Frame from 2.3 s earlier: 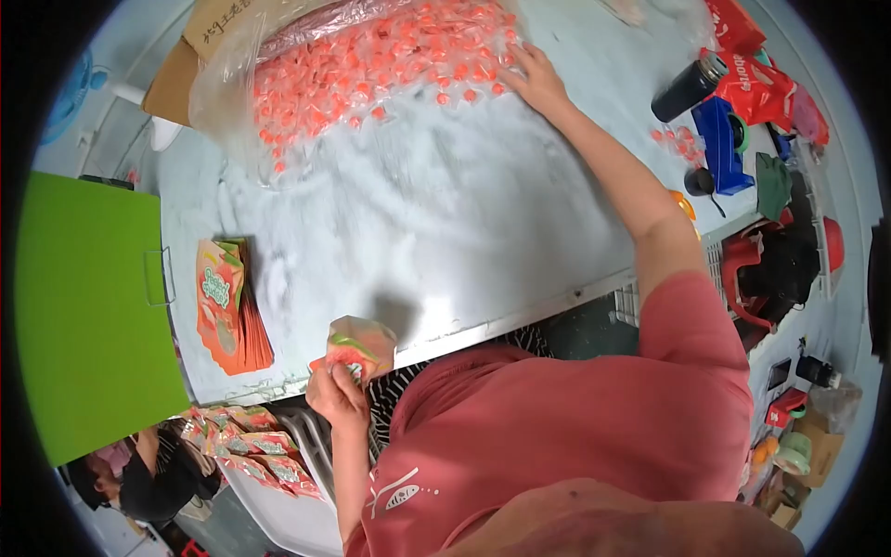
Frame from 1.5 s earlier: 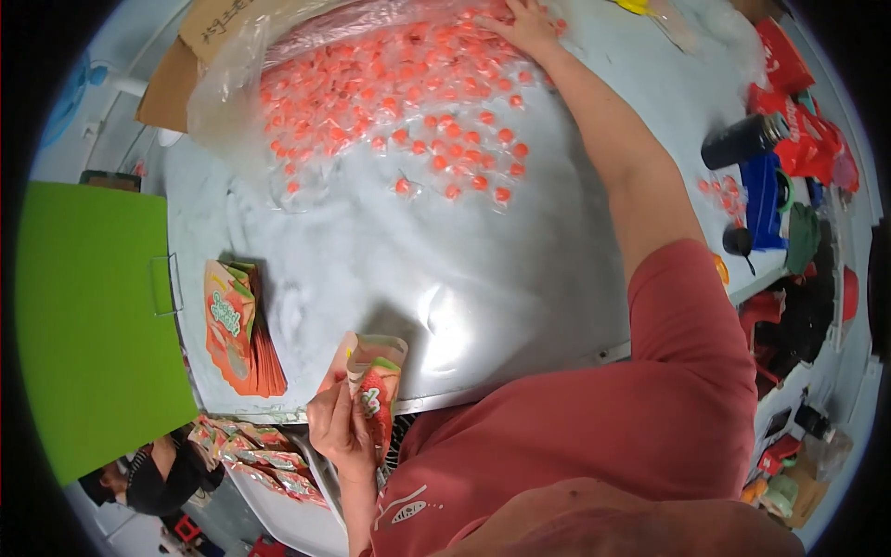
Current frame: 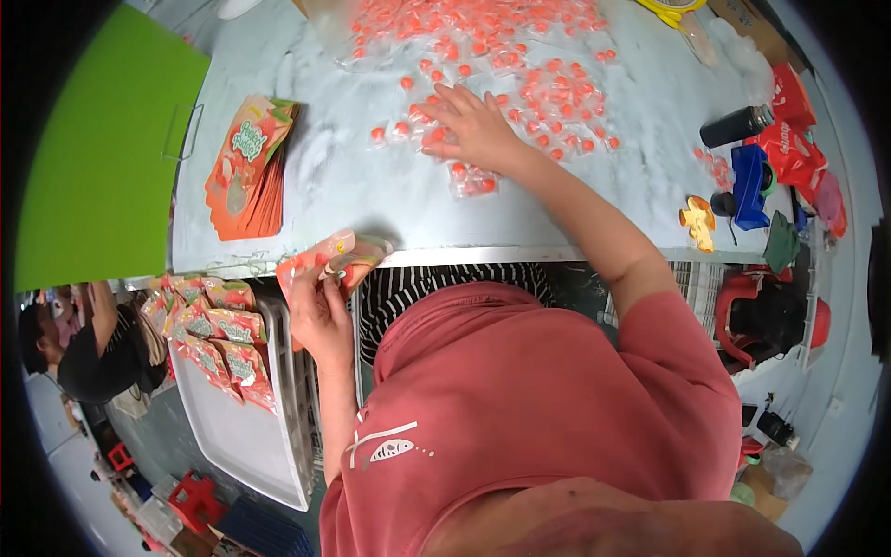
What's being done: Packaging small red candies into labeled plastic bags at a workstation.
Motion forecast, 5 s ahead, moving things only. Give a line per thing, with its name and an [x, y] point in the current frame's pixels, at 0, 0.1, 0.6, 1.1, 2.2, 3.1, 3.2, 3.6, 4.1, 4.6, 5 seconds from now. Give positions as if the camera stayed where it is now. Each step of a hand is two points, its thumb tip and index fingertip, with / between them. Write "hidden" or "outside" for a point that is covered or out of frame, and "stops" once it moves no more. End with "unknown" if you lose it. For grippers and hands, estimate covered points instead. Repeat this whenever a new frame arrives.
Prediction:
orange Peeled Fudge pouch: [331, 265] [332, 266] [334, 272] [346, 274] [350, 280] [351, 288] [351, 288] [349, 288] [352, 289] stops
handful of wrapped red candies: hidden hidden hidden hidden hidden hidden hidden [409, 99] [416, 98] [410, 102] [381, 106]
left hand: [325, 278]/[321, 268] [327, 277]/[322, 266] [336, 281]/[330, 272] [336, 286]/[332, 277] [335, 290]/[332, 283] [330, 294]/[325, 291] stops
right hand: [431, 151]/[425, 108] [440, 170]/[431, 130] [457, 133]/[447, 107] [424, 125]/[419, 101] [415, 178]/[390, 129] [424, 72]/[414, 58] [426, 71]/[415, 58] [443, 69]/[434, 56] [431, 83]/[431, 66] [425, 105]/[426, 68] [395, 119]/[390, 77]

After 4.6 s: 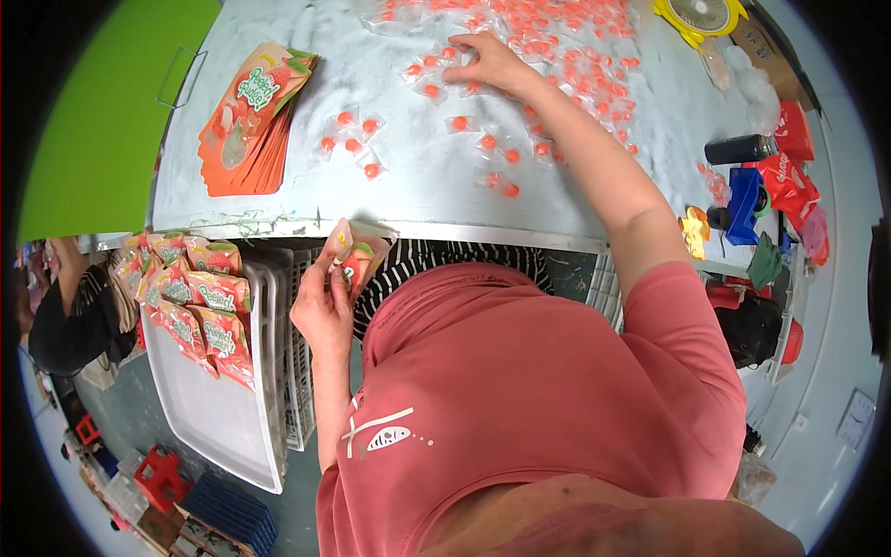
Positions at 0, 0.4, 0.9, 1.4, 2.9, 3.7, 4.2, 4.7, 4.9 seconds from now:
orange Peeled Fudge pouch: [356, 259] [357, 260] [352, 264] [378, 266] [392, 273] stops
handful of wrapped red candies: [434, 72] [404, 73] [387, 71] stops
single wrapped red candy: hidden hidden hidden hidden hidden [509, 153] [505, 153] [440, 142] [440, 142]
left hand: [333, 266]/[330, 262] [335, 270]/[332, 262] [332, 272]/[327, 265] [352, 275]/[352, 268] [374, 284]/[376, 272] stops
right hand: [447, 79]/[452, 43] [412, 88]/[412, 46] [502, 71]/[496, 63] [499, 97]/[495, 81] [427, 142]/[421, 91] [535, 163]/[533, 145] [518, 167]/[516, 150] [509, 182]/[517, 151] [514, 185]/[524, 154]

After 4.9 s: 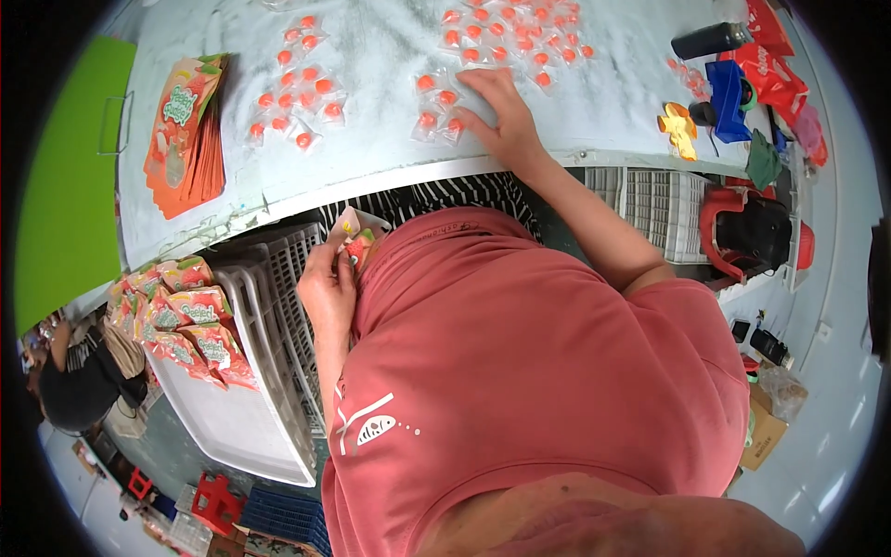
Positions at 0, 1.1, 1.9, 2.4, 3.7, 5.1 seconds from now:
orange Peeled Fudge pouch: [359, 240] [360, 240] [362, 239] [359, 240] [273, 235] [274, 154]
handful of wrapped red candies: [295, 107] [295, 107] [295, 107] [295, 107] [289, 119] [282, 85]
single wrapped red candy: [447, 97] [434, 112] [445, 99] [433, 103] hidden hidden
left hand: [340, 254]/[339, 237] [341, 256]/[341, 239] [345, 254]/[344, 241] [346, 255]/[343, 243] [257, 247]/[248, 234] [252, 154]/[241, 135]
right hand: [459, 113]/[462, 79] [433, 115]/[432, 99] [447, 110]/[444, 93] [438, 116]/[434, 95] [300, 124]/[289, 117] [288, 105]/[290, 93]

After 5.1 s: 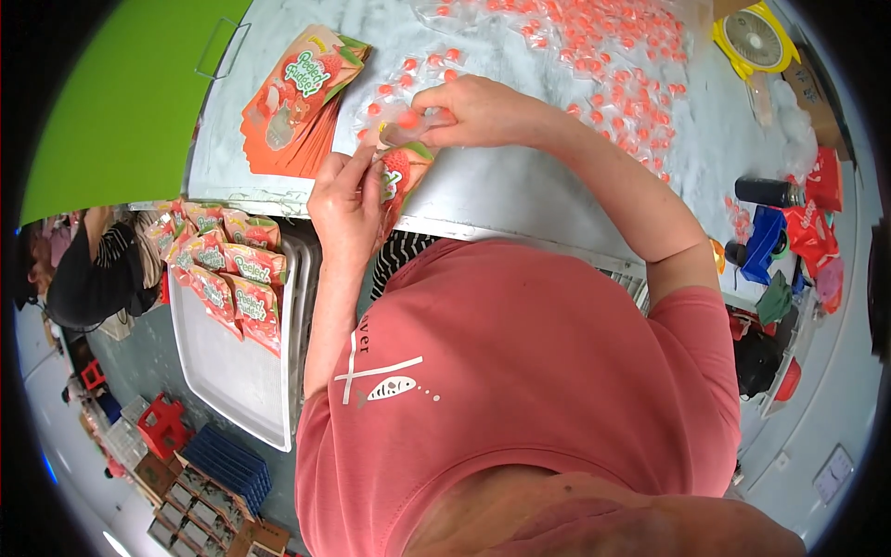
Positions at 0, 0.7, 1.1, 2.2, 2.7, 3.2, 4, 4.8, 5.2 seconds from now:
orange Peeled Fudge pouch: [397, 175] [392, 167] [410, 174] [416, 171] [398, 176] [308, 205] [313, 204] [341, 200] [398, 153]
handful of wrapped red candies: [425, 117] [437, 118] [434, 101] hidden hidden hidden hidden hidden hidden
handful of wrapped red candies: [433, 65] [433, 65] [433, 65] [433, 65] [406, 93] [380, 120] [388, 117] [424, 82] [422, 66]
left hand: [376, 165]/[373, 144] [373, 161]/[368, 144] [391, 161]/[386, 145] [399, 159]/[394, 143] [372, 175]/[368, 160] [290, 227]/[277, 217] [293, 226]/[281, 217] [318, 201]/[310, 189] [372, 145]/[368, 126]
right hand: [426, 140]/[427, 126] [435, 128]/[433, 121] [408, 119]/[425, 113] [417, 109]/[395, 96] [396, 81]/[373, 70] [388, 124]/[380, 89] [380, 140]/[369, 90] [405, 73]/[407, 73] [393, 73]/[389, 55]

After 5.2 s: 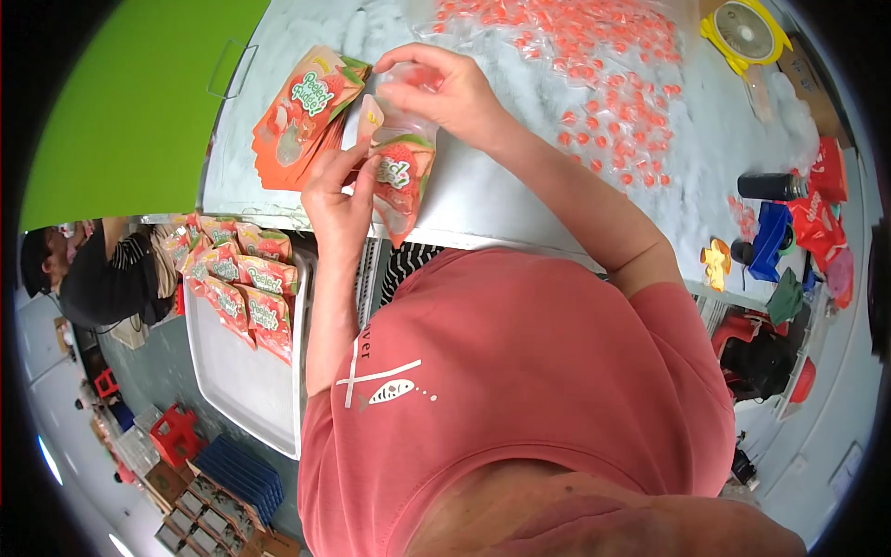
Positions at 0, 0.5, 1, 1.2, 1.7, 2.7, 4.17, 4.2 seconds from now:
orange Peeled Fudge pouch: [398, 167] [413, 169] [423, 167] [424, 168] [425, 168] [424, 201] [432, 216] [432, 218]
handful of wrapped red candies: [415, 84] [421, 108] hidden hidden hidden hidden hidden hidden
left hand: [373, 161]/[368, 143] [390, 153]/[384, 136] [403, 154]/[396, 134] [404, 154]/[398, 135] [404, 155]/[399, 136] [394, 172]/[409, 170] [398, 206]/[410, 190] [393, 206]/[404, 191]
right hand: [388, 92]/[383, 75] [399, 108]/[412, 101] [399, 92]/[407, 84] [399, 82]/[401, 75] [411, 58]/[383, 66] [454, 200]/[438, 187] [480, 243]/[465, 219] [481, 232]/[468, 207]

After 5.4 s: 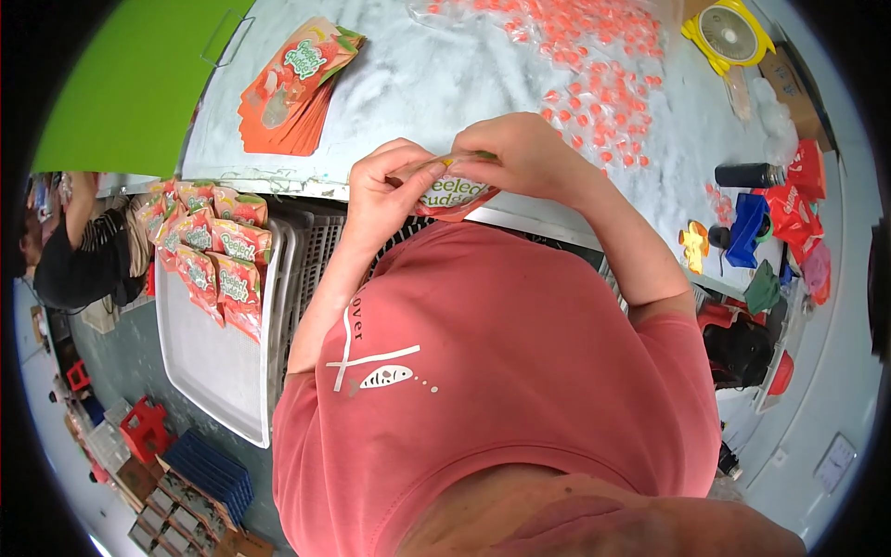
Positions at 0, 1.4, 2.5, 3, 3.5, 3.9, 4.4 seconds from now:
orange Peeled Fudge pouch: [448, 188] [451, 154] [443, 165] [446, 179] [450, 160] [415, 165] [246, 274]
left hand: [439, 170]/[441, 166] [395, 172]/[400, 169] [407, 139]/[407, 124] [428, 153]/[424, 155] [397, 153]/[402, 139] [368, 189]/[378, 184] [218, 315]/[219, 303]
right hand: [460, 167]/[472, 161] [493, 134]/[492, 124] [485, 146]/[481, 139] [471, 162]/[473, 146] [460, 149]/[475, 145] [442, 130]/[441, 127] [319, 216]/[301, 209]

